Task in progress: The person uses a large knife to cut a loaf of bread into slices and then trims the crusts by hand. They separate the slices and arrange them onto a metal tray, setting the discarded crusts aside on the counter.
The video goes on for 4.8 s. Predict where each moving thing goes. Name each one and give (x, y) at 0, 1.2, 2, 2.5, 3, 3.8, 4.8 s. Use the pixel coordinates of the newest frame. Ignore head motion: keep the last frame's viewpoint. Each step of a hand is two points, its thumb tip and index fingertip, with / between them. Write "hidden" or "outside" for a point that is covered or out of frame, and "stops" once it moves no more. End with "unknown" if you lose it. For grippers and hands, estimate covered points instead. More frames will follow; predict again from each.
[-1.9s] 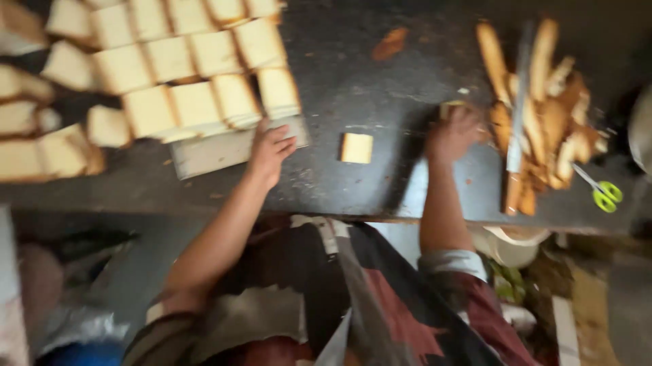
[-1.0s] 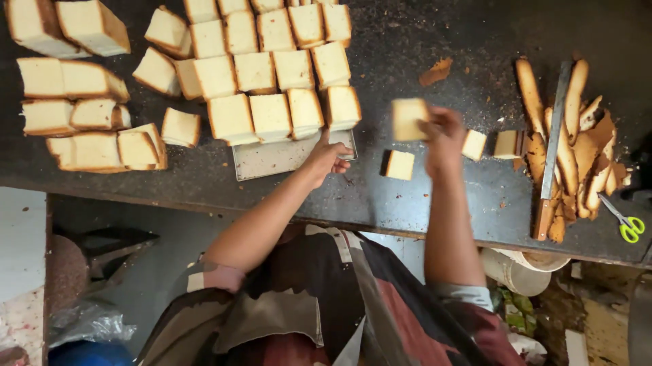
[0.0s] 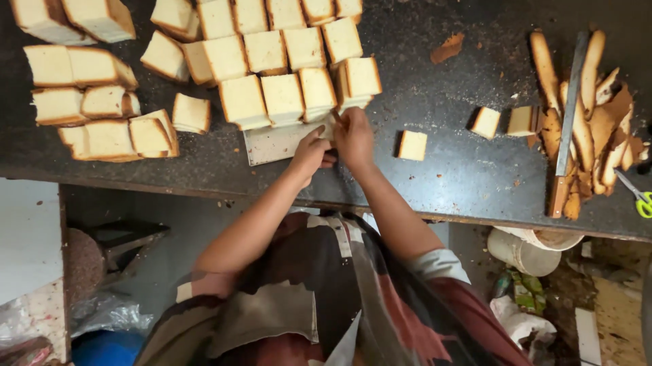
small square bread piece: (412, 145) (365, 117) (351, 90) stops
square bread piece: (485, 122) (485, 122) (474, 105) (408, 90) (346, 75) (314, 101) (314, 101)
brown-edged bread piece: (523, 121) (523, 121) (523, 121) (523, 121) (523, 121) (499, 114) (92, 114)
square bread slice: (242, 99) (242, 99) (242, 99) (242, 99) (242, 99) (242, 99) (231, 119)
left hand: (327, 140)/(323, 124) (330, 131)/(334, 99) (317, 121)/(322, 92) (334, 130)/(330, 91) (336, 126)/(334, 84) (334, 148)/(317, 113) (219, 152)/(190, 104)
right hand: (341, 124)/(346, 116) (363, 123)/(382, 113) (471, 110)/(496, 120) (406, 104)/(425, 91) (353, 90)/(365, 83) (490, 116)/(528, 101) (223, 131)/(245, 87)

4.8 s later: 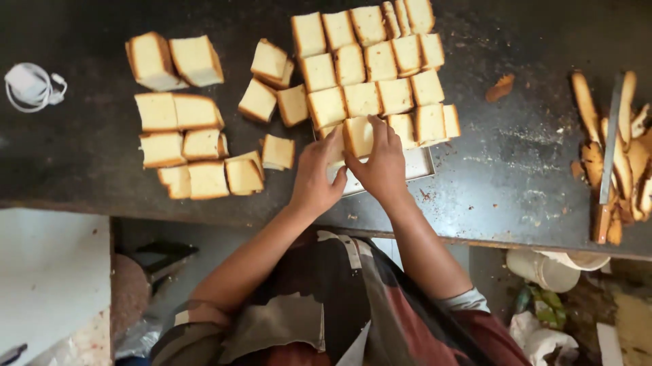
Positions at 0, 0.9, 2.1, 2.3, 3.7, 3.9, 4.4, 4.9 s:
brown-edged bread piece: (359, 135) (385, 31) hidden hidden hidden hidden hidden hidden
square bread slice: (332, 141) (335, 79) (314, 101) stops
uneven stack of bread slices: (243, 174) (243, 174) (243, 174) (243, 174) (243, 174) (192, 179) (321, 211) (414, 269)
left hand: (344, 170)/(335, 128) (341, 111)/(318, 42) (318, 60)/(302, 26) (313, 59)/(305, 27) (144, 188)/(144, 176) (153, 209)/(168, 209) (273, 220)/(287, 222) (391, 268)/(383, 251)
right hand: (347, 152)/(372, 116) (371, 70)/(400, 50) (331, 110)/(341, 82) (329, 113)/(340, 83) (218, 184)/(227, 176) (190, 179)/(205, 180) (320, 218)/(333, 199) (400, 275)/(421, 250)

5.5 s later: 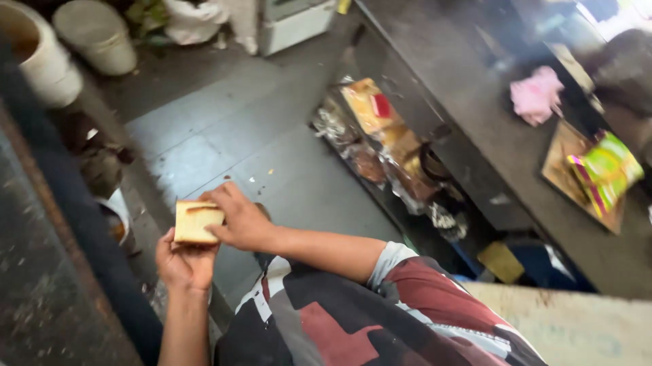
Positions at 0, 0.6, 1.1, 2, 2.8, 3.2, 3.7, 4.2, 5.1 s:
uneven stack of bread slices: (199, 223) (305, 167) (315, 157) (219, 161) (132, 219) (121, 223) (118, 238) (89, 261) (77, 259)
left hand: (170, 230)/(186, 212) (283, 172)/(295, 157) (295, 147)/(299, 143) (182, 169)/(180, 149) (77, 248)/(99, 213) (88, 262)/(98, 235) (74, 281)/(85, 241) (130, 251)/(94, 269) (106, 253)/(79, 291)
right hand: (209, 227)/(203, 195) (321, 165)/(326, 143) (323, 155)/(318, 125) (239, 173)/(227, 147) (142, 217)/(98, 221) (122, 210)/(97, 204) (113, 241)/(97, 230) (73, 259)/(82, 244) (68, 242)/(63, 233)

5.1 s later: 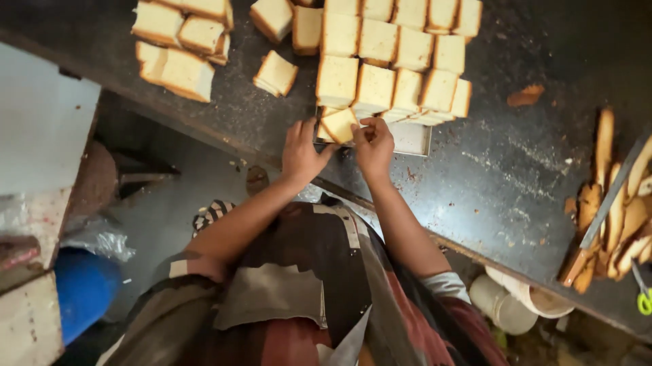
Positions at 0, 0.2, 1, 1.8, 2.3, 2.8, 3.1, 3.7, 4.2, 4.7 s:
uneven stack of bread slices: (338, 126) (339, 125) (304, 159) stops
stack of bread slices: (187, 75) (187, 75) (154, 93) (371, 152) (359, 146) (333, 162) stops
stack of rounded bread slices: (204, 36) (204, 36) (204, 36) (204, 36) (204, 36) (204, 36) (185, 69) (276, 158) (386, 162) (369, 173)
stack of bread slices: (158, 23) (158, 23) (158, 23) (158, 23) (158, 23) (158, 23) (167, 64) (176, 81) (177, 100) (338, 198)
left hand: (334, 146)/(314, 120) (334, 143)/(321, 122) (149, 108)/(144, 89) (319, 179)/(332, 150) (316, 161)/(331, 144) (170, 120)/(141, 87) (159, 64)/(150, 66) (179, 86)/(165, 66) (181, 106)/(162, 65) (332, 196)/(340, 164)
right hand: (354, 126)/(362, 125) (360, 129)/(363, 135) (168, 93)/(181, 84) (377, 152)/(382, 153) (359, 141)/(368, 148) (217, 127)/(223, 105) (194, 60)/(220, 67) (291, 168)/(306, 150) (384, 160)/(395, 161) (370, 195)/(378, 164)

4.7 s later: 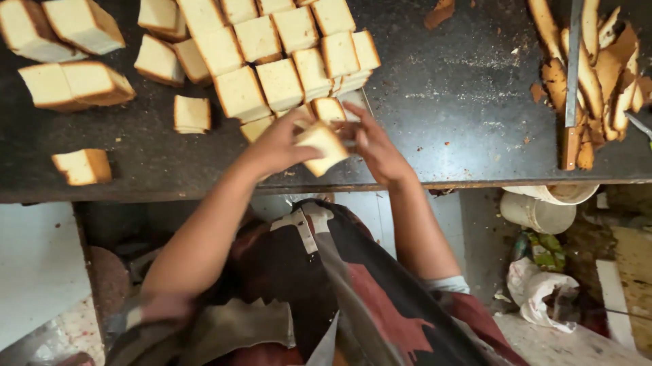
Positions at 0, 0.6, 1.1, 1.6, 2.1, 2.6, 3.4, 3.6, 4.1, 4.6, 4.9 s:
stack of bread slices: (322, 148) (372, 99) (360, 106) stops
stack of bread slices: (98, 82) (98, 82) (98, 82) (98, 82) (146, 100) (285, 162) (277, 134) stops
stack of bread slices: (46, 85) (46, 85) (46, 85) (46, 85) (102, 98) (108, 114) (269, 178) (335, 151) (308, 129) (293, 119) (293, 119)
left hand: (320, 155)/(314, 125) (346, 127)/(352, 112) (348, 139)/(349, 121) (73, 99)/(53, 99) (125, 103)/(127, 96) (123, 116)/(98, 94) (274, 185)/(285, 143) (298, 158)/(296, 109) (281, 160)/(282, 122) (279, 160)/(274, 111) (236, 144)/(206, 97)
right hand: (352, 139)/(348, 111) (371, 101)/(375, 95) (377, 107)/(390, 91) (157, 127)/(165, 122) (151, 91)/(164, 92) (298, 168)/(304, 152) (291, 192)/(307, 150) (338, 159)/(352, 137) (314, 132)/(328, 130) (279, 161)/(295, 117) (240, 174)/(258, 119)

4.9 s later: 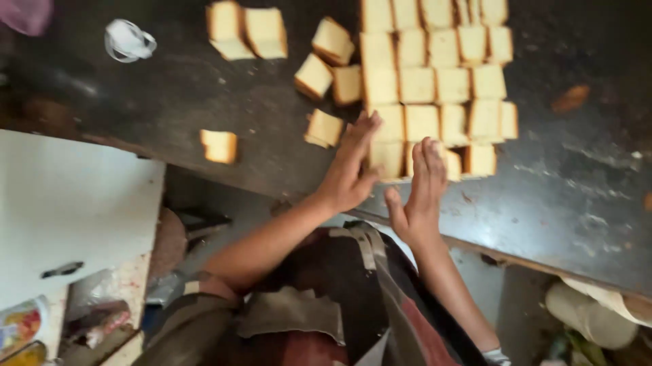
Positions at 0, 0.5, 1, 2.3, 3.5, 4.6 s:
tall stack of bread slices: (265, 33) (315, 41) (282, 48) (455, 171) hidden (483, 176)
tall brown-crusted bread stack: (228, 29) (280, 39) (240, 46) (381, 153) (563, 224) (515, 177)
left hand: (386, 162)/(378, 115) (274, 21)/(263, 30) (233, 39)/(249, 35) (365, 146)/(395, 126) (544, 193)/(546, 176) (475, 206)/(479, 183)
right hand: (379, 188)/(413, 146) (316, 25)/(339, 36) (285, 40)/(292, 42) (455, 172)/(468, 171) (609, 257)/(570, 205) (512, 175)/(537, 166)

